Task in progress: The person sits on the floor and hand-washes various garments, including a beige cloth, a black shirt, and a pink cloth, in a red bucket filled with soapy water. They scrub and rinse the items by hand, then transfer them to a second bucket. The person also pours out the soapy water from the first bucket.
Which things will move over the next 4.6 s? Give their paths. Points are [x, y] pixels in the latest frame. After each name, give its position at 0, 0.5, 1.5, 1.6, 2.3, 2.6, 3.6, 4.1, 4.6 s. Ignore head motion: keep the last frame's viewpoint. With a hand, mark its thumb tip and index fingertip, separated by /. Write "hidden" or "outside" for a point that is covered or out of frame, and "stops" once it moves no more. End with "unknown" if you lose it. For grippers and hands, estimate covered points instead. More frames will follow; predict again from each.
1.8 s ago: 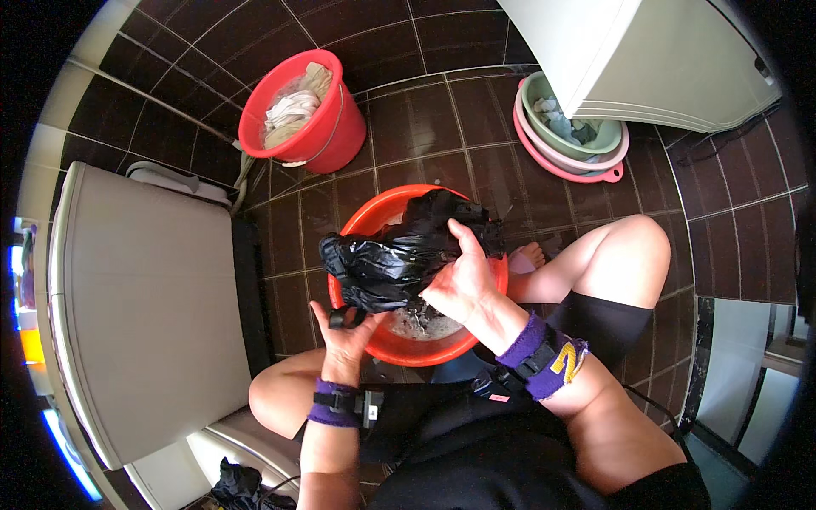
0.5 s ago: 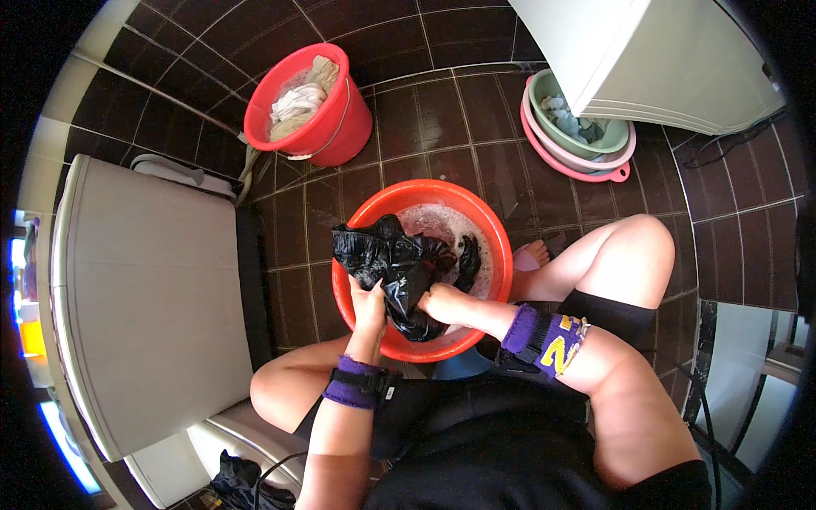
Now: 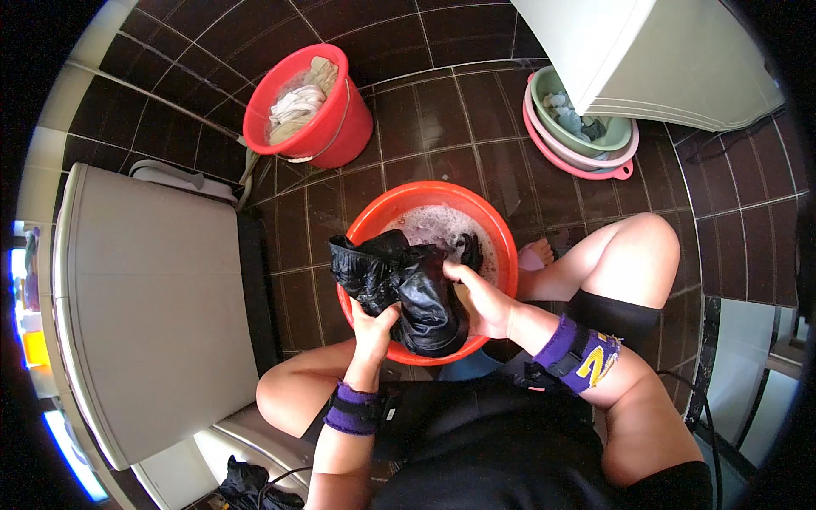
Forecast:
large black garment with straps: [402, 287] [403, 278] [382, 299] [386, 298] [401, 309] [404, 265] [394, 302] stops
left hand: [398, 306]/[369, 272] [321, 264]/[362, 246] [368, 268]/[379, 250] [365, 264]/[376, 253] [377, 248]/[386, 256] [312, 249]/[359, 242] [367, 254]/[382, 252] [388, 268]/[386, 258] [391, 275]/[381, 270]
right hand: [441, 268]/[411, 297] [425, 265]/[401, 287] [403, 308]/[390, 308] [395, 325]/[385, 307] [408, 309]/[407, 300] [430, 261]/[406, 276] [413, 293]/[385, 309] [382, 329]/[383, 297] [390, 318]/[409, 312]

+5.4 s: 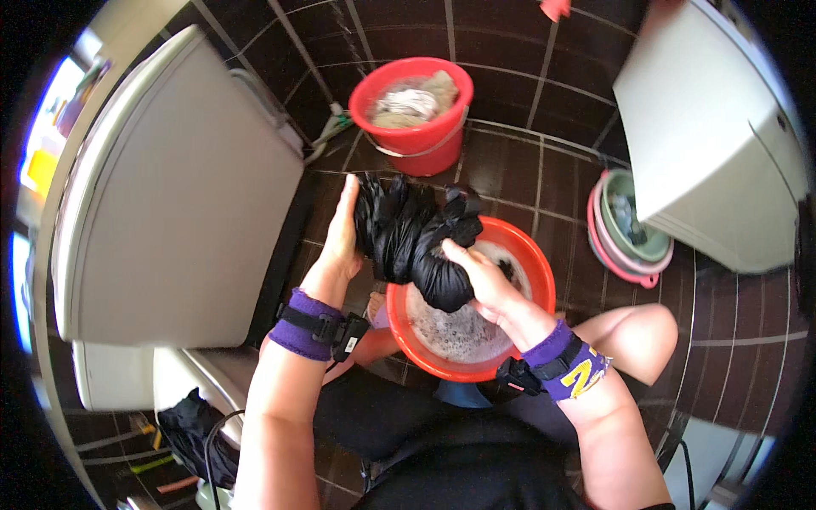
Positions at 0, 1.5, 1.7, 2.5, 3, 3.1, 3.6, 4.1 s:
large black garment with straps: [413, 237] [185, 453] stops
small black garment with white label: [506, 269] hidden hidden [489, 323] [509, 313] [512, 303] [482, 315] [475, 320]
left hand: [349, 182]/[381, 190] [174, 431]/[134, 424] [223, 377]/[179, 346] [483, 308]/[455, 293] [473, 297]/[492, 301] [475, 304]/[485, 298] [463, 307]/[455, 312] [516, 350]/[508, 340]
right hand: [445, 243]/[426, 251] [198, 323]/[199, 301] [333, 245]/[334, 232] [487, 320]/[494, 290] [537, 331]/[522, 270] [549, 322]/[536, 260] [512, 332]/[504, 302] [498, 304]/[492, 305]

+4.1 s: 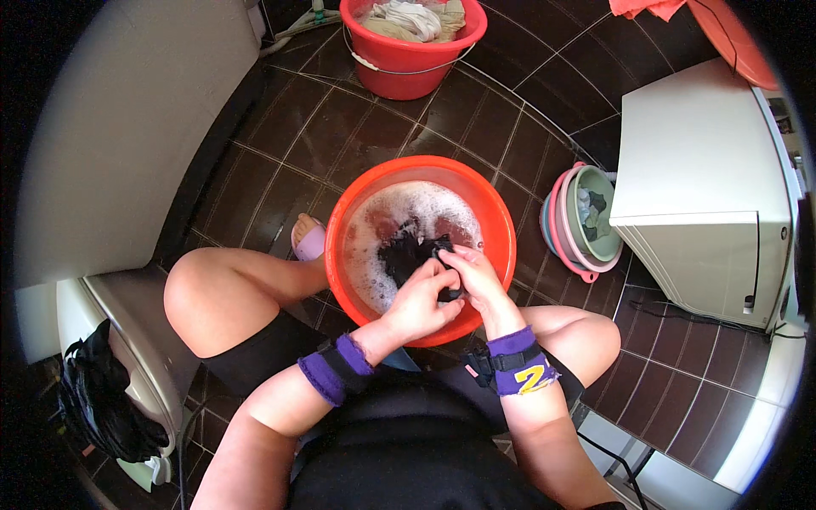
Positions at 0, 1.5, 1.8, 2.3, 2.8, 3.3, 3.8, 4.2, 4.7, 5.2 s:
small black garment with white label: [418, 261] [440, 232] [412, 239] [407, 259] [412, 265] [405, 248] [397, 274] [422, 222] [609, 225] [457, 236]
left hand: [457, 304]/[451, 291] [391, 239]/[379, 224] [383, 246]/[384, 227] [391, 252]/[390, 240] [378, 262]/[368, 258] [377, 277]/[372, 223] [372, 274]/[367, 250] [387, 249]/[369, 195] [525, 265]/[529, 96] [436, 244]/[433, 189]
right hand: [445, 249]/[436, 249] [486, 211]/[481, 203] [416, 243]/[427, 214] [421, 245]/[428, 244] [457, 253]/[455, 249] [439, 244]/[436, 238] [427, 249]/[425, 247] [465, 232]/[465, 189] [666, 244]/[693, 135] [488, 236]/[474, 192]

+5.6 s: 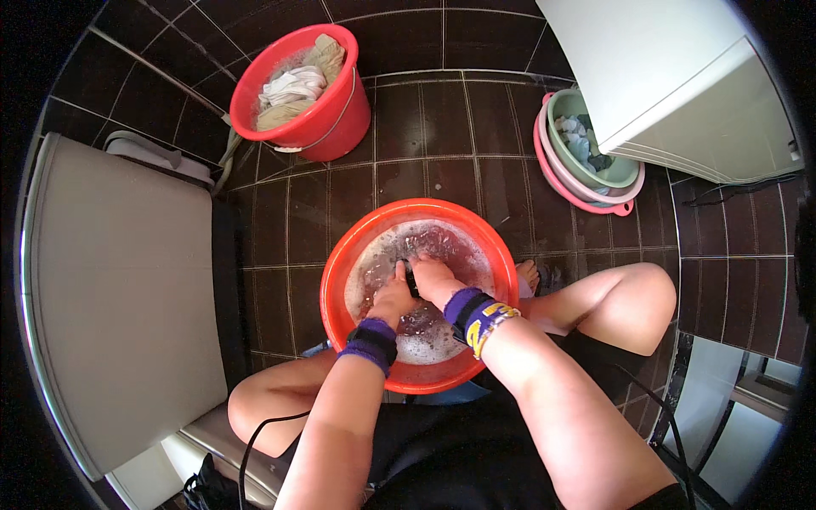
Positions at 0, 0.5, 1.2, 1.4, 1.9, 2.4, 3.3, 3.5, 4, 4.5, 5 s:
small black garment with white label: [412, 280] [410, 308] [339, 282] [341, 274] [405, 266] [420, 301] [416, 287] [401, 284] [385, 277] [389, 292] [389, 317]
left hand: [418, 303]/[399, 263] [415, 300]/[403, 285] [271, 252]/[269, 226] [254, 238]/[254, 223] [400, 297]/[386, 264] [412, 302]/[403, 273] [385, 304]/[371, 251] [376, 287]/[369, 243] [354, 252]/[367, 242] [316, 259]/[364, 244] [335, 254]/[364, 260]
right hand: [415, 272]/[415, 265] [398, 273]/[395, 262] [384, 307]/[380, 269] [398, 298]/[400, 257] [415, 277]/[428, 244] [432, 281]/[434, 280] [470, 223]/[453, 252] [433, 249]/[410, 232] [376, 326]/[385, 254] [426, 300]/[378, 314] [404, 325]/[378, 343]

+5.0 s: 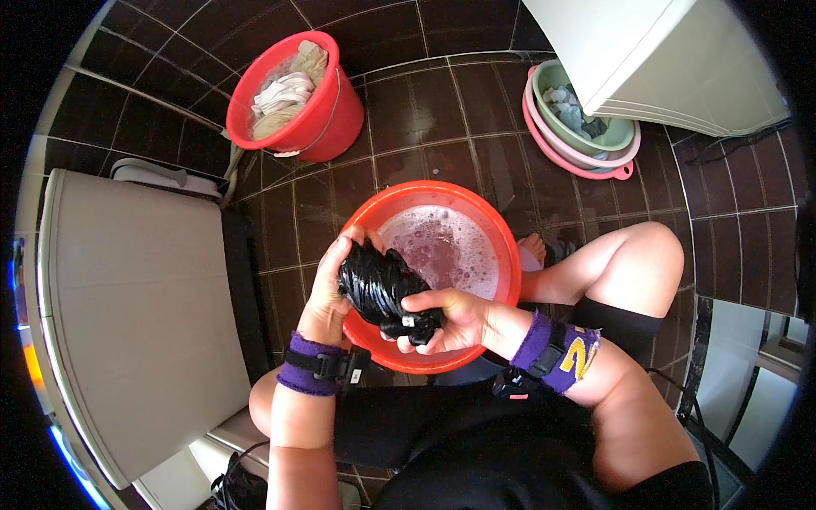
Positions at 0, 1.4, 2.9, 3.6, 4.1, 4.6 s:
small black garment with white label: [385, 291] [405, 284] outside [232, 498] stops
orange-red plastic bucket: [428, 275] [428, 275] [428, 275] [428, 275] [428, 275] [434, 291]
left hand: [334, 239]/[363, 243] [357, 245]/[380, 251] outside [188, 504]/[178, 465] [344, 258]/[345, 239] [359, 264]/[353, 254]
right hand: [404, 299]/[383, 320] [401, 312]/[411, 281] outside [221, 386]/[194, 356] [533, 287]/[556, 248] [508, 344]/[507, 334]

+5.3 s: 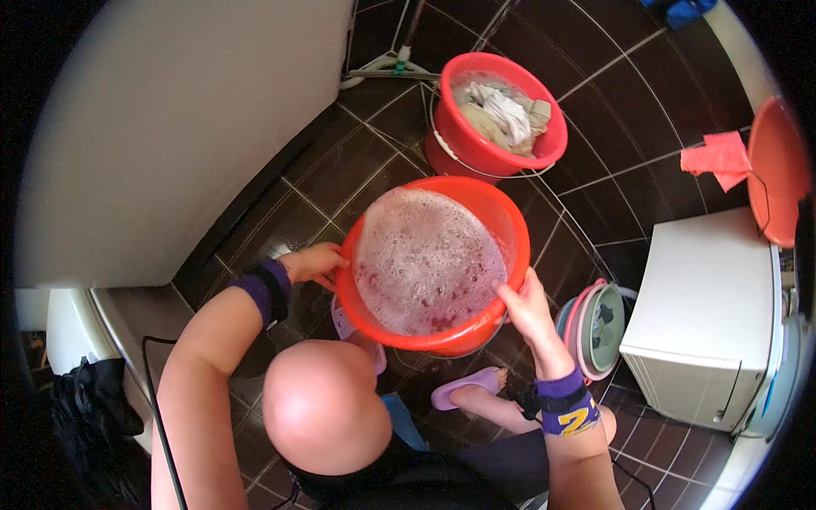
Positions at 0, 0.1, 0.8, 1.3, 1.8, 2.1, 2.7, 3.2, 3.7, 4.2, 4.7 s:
orange-red plastic bucket: [432, 268] [422, 260] [386, 250] [400, 245] [438, 256] [489, 276] [468, 298] [441, 277] [440, 298] [441, 310] [430, 302]
left hand: [349, 263]/[354, 262] [343, 266]/[348, 266] [335, 299]/[346, 303] [318, 279]/[328, 285] [456, 195]/[447, 200] [477, 269]/[467, 239] [396, 359]/[382, 335] [400, 337]/[399, 330] [410, 354]/[417, 350] [422, 362]/[429, 356] [436, 362]/[443, 356]
right hand: [496, 282]/[505, 267] [480, 258]/[483, 247] [373, 189]/[384, 197] [418, 158]/[425, 170] [515, 273]/[506, 270] [520, 330]/[523, 322] [517, 346]/[532, 344] [507, 330]/[517, 321] [464, 360]/[471, 340] [414, 412]/[418, 399] [407, 421]/[396, 406]

